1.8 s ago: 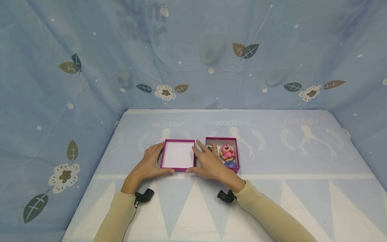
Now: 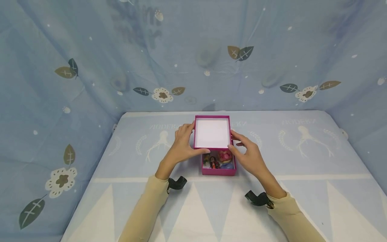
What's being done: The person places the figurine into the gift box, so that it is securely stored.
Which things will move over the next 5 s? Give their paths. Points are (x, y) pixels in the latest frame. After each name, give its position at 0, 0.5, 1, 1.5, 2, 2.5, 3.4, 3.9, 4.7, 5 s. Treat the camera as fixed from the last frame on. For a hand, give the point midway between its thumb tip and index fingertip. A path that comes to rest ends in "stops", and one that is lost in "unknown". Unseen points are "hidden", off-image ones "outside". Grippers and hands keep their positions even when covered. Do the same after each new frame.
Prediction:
magenta gift box lid: (212, 132) (215, 131) (217, 130) (222, 126) (223, 130) (223, 131) (222, 137) (220, 149) stops
left hand: (200, 136) (201, 135) (202, 134) (206, 138) (206, 137) (208, 136) (208, 145) (207, 158) stops
right hand: (228, 139) (230, 137) (233, 135) (237, 132) (239, 134) (235, 137) (233, 145) (231, 157) stops

